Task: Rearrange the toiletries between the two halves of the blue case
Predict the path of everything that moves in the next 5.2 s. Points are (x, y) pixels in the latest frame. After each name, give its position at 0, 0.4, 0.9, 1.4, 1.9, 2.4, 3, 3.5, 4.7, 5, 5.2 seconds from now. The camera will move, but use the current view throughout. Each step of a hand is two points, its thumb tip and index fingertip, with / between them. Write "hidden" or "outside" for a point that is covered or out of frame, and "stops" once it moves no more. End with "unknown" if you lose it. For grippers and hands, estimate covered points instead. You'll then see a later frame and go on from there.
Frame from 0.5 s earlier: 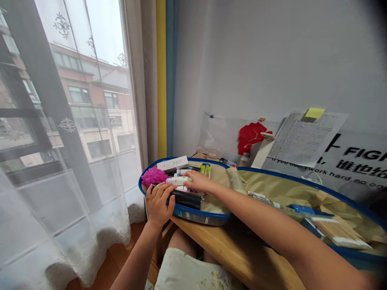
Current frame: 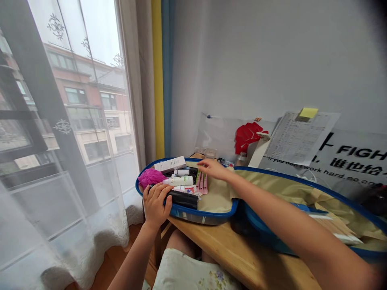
white and silver toothpaste tube: (259, 198) (259, 198) (254, 197) (258, 196) (193, 177) (177, 185) (181, 187) stops
small white and pink box: hidden hidden hidden hidden hidden (253, 195) (253, 195) hidden (205, 197) (204, 200) (212, 191)
right hand: (199, 168)/(197, 166) (250, 187)/(251, 188) (255, 199)/(255, 197) (262, 196)/(264, 196) (200, 179)/(198, 174) (181, 186)/(175, 182) (235, 173)/(231, 173) unknown

